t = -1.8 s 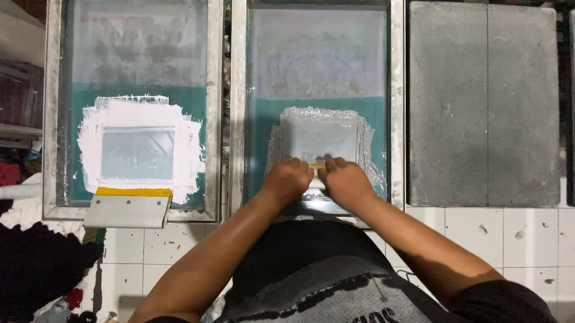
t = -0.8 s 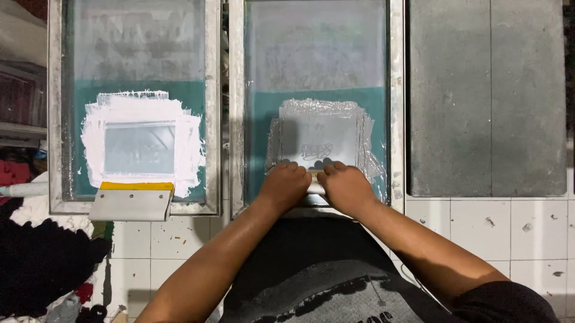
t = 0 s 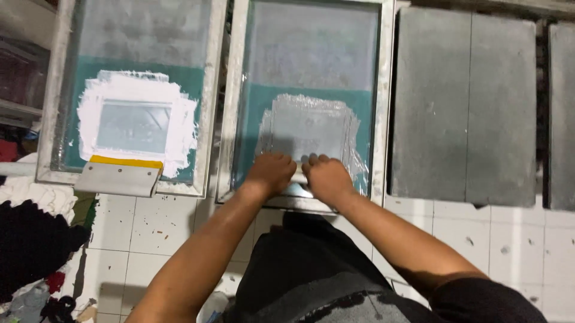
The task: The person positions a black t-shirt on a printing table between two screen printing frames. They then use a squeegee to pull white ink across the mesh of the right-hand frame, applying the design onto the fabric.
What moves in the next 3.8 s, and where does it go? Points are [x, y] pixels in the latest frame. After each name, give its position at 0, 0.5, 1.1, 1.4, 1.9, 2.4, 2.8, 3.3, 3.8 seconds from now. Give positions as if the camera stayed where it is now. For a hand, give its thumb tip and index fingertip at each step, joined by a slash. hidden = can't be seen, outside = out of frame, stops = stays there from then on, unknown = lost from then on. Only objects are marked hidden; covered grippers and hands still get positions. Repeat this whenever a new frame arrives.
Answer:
left hand: [293, 180]/[286, 173] [285, 169]/[284, 171] [286, 172]/[281, 173] [283, 173]/[282, 170] [286, 184]/[280, 171] [289, 173]/[285, 170] [288, 171]/[284, 171] [288, 168]/[283, 171] [285, 172]/[285, 170]
right hand: [306, 181]/[310, 174] [309, 177]/[312, 176] [309, 172]/[313, 171] [309, 174]/[307, 173] [306, 177]/[310, 175] [307, 174]/[310, 173] [309, 171]/[312, 171] [309, 170]/[312, 171] [307, 176]/[312, 170]

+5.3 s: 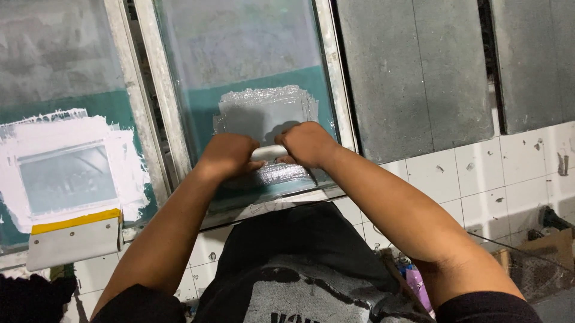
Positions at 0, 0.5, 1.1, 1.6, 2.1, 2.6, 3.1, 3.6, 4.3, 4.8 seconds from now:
metal squeegee with yellow blade: [268, 153] [267, 141] [261, 113] [265, 127] [278, 175] [267, 118] [274, 173] [267, 119] [277, 166] [265, 122]
left hand: [259, 165]/[252, 157] [257, 155]/[248, 146] [249, 128]/[242, 115] [252, 139]/[248, 132] [265, 181]/[263, 183] [256, 131]/[249, 121] [262, 181]/[259, 180] [257, 128]/[250, 118] [262, 173]/[259, 173] [253, 140]/[249, 126]
right hand: [284, 161]/[287, 149] [283, 150]/[285, 135] [278, 118]/[276, 102] [280, 122]/[282, 124] [291, 172]/[295, 175] [280, 112]/[282, 112] [290, 171]/[290, 170] [282, 111]/[283, 112] [293, 162]/[294, 165] [278, 116]/[280, 118]

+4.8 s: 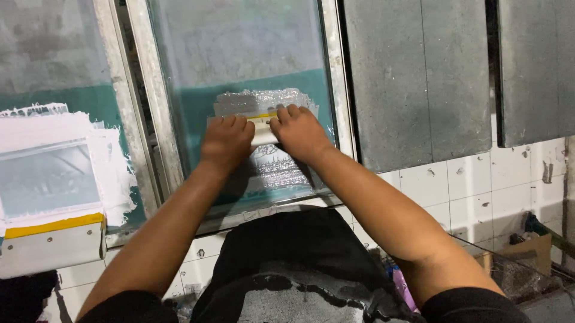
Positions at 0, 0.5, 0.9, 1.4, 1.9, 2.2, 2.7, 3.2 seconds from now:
metal squeegee with yellow blade: [262, 129] [274, 184] [276, 187] [271, 163] [273, 177] [274, 189] [275, 198] [276, 206]
left hand: [249, 145]/[245, 131] [264, 191]/[259, 190] [265, 193]/[261, 192] [262, 176]/[253, 165] [261, 192]/[257, 180] [265, 205]/[257, 195] [272, 224]/[253, 212] [259, 227]/[239, 200]
right hand: [277, 124]/[279, 127] [290, 181]/[291, 183] [288, 183]/[291, 186] [284, 172]/[290, 160] [292, 185]/[290, 173] [290, 200]/[291, 187] [283, 215]/[295, 201] [303, 195]/[311, 186]

